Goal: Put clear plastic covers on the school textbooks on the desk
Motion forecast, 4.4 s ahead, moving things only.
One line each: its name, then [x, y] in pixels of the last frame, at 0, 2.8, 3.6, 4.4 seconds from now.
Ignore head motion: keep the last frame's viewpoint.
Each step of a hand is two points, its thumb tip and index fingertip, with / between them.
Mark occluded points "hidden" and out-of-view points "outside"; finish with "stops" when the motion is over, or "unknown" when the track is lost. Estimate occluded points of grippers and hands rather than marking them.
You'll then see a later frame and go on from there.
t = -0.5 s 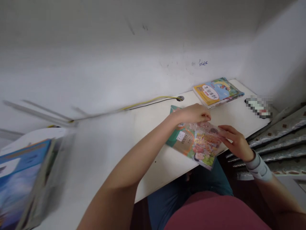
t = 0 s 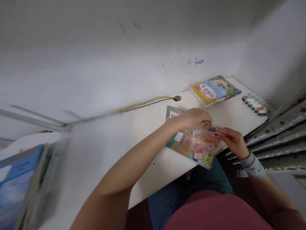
green illustrated textbook in clear cover: [194, 138] [180, 133] [177, 132] [177, 131]
right hand: [218, 136]/[214, 133] [195, 111]/[195, 110] [189, 107]/[185, 107] [180, 123]/[179, 116]

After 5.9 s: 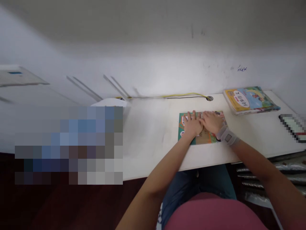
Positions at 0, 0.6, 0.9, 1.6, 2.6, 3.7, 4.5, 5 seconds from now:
green illustrated textbook in clear cover: [203, 129] [203, 127] [202, 127] [203, 126] [203, 129] [204, 129] [243, 99] [243, 99]
left hand: [202, 121]/[199, 113] [187, 117]/[180, 113] [182, 113]/[178, 108] [185, 112]/[186, 113] [184, 114]/[183, 113] [185, 129]/[181, 127] [219, 105]/[218, 102] unknown
right hand: [202, 119]/[203, 113] [210, 116]/[208, 113] [210, 116]/[208, 112] [215, 113]/[214, 112] [216, 109]/[217, 108] [214, 119]/[214, 115] [281, 131]/[287, 128] [266, 133]/[268, 128]

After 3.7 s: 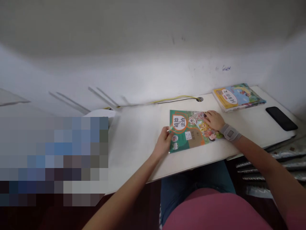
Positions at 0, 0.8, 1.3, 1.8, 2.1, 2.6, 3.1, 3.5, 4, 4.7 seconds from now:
green illustrated textbook in clear cover: [194, 130] [229, 96] [225, 97] [219, 98] [214, 99] stops
clear plastic book cover: hidden hidden hidden hidden hidden [132, 135] [133, 136] [175, 117] [187, 140] [175, 138]
left hand: [175, 132]/[172, 131] [207, 104]/[206, 102] unknown
right hand: [205, 119]/[204, 115] [269, 122]/[273, 119] [255, 126]/[257, 121] [257, 126]/[259, 122] [239, 128]/[239, 123] [195, 148]/[191, 141] [192, 152]/[189, 139] [197, 142]/[205, 126] [220, 149]/[212, 144] [186, 164]/[181, 152]

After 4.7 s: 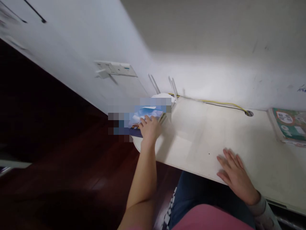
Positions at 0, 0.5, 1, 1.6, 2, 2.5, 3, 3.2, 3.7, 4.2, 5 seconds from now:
blue physics textbook: [142, 119] [141, 119] [173, 129] [217, 142] [209, 138] [199, 135] [201, 134] [205, 131] [211, 136] [212, 136] [216, 139]
left hand: [158, 123]/[154, 117] [151, 120]/[149, 121] unknown
right hand: [219, 173]/[217, 158] [213, 170]/[212, 156] [214, 165]/[213, 150] [238, 164]/[237, 153] [239, 164]/[237, 153] [227, 167]/[226, 153] [207, 170]/[207, 156] [217, 167]/[217, 153] [236, 174]/[237, 158] [239, 173]/[244, 157] [238, 174]/[243, 157]

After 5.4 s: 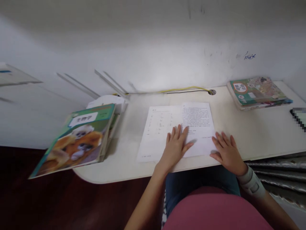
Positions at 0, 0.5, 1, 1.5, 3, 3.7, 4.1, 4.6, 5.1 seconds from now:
blue physics textbook: [180, 131] [181, 131] [181, 130] [182, 131] [184, 130] [185, 131] stops
left hand: [192, 143]/[188, 128] [200, 144]/[194, 130] [189, 140]/[183, 126] [154, 139]/[147, 129] [158, 139]/[149, 127] [158, 138]/[149, 127] [157, 137]/[148, 127] [157, 137]/[150, 128] [158, 138]/[154, 130]
right hand: [211, 154]/[212, 139] [212, 156]/[211, 139] [214, 155]/[214, 142] [198, 161]/[197, 145] [193, 160]/[196, 140] [195, 159]/[199, 138] [194, 156]/[199, 135] [197, 150]/[201, 133] [198, 156]/[202, 136]

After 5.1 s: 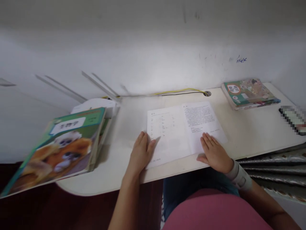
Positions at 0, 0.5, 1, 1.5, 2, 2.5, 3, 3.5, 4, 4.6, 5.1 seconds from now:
blue physics textbook: [185, 132] [186, 130] [185, 131] [187, 131] [188, 131] [190, 130] [210, 122] [210, 124] [208, 124] [213, 128] [207, 130]
clear plastic book cover: [183, 132] [183, 131] [183, 131] [184, 131] [185, 131] [186, 131] [177, 132] stops
left hand: [154, 141]/[150, 133] [154, 141]/[151, 133] [154, 141]/[150, 134] [152, 142]/[150, 133] [152, 141]/[150, 138] [155, 136]/[150, 133] [206, 120]/[203, 109] [199, 144]/[191, 131] [200, 144]/[192, 131] [205, 137]/[203, 146] [174, 146]/[167, 133]
right hand: [196, 156]/[199, 137] [196, 159]/[202, 138] [188, 158]/[193, 135] [189, 157]/[195, 135] [191, 156]/[198, 136] [190, 157]/[195, 136] [228, 114]/[210, 116] [227, 128]/[223, 120] [224, 130]/[224, 121] [207, 141]/[203, 126] [187, 146]/[184, 135]

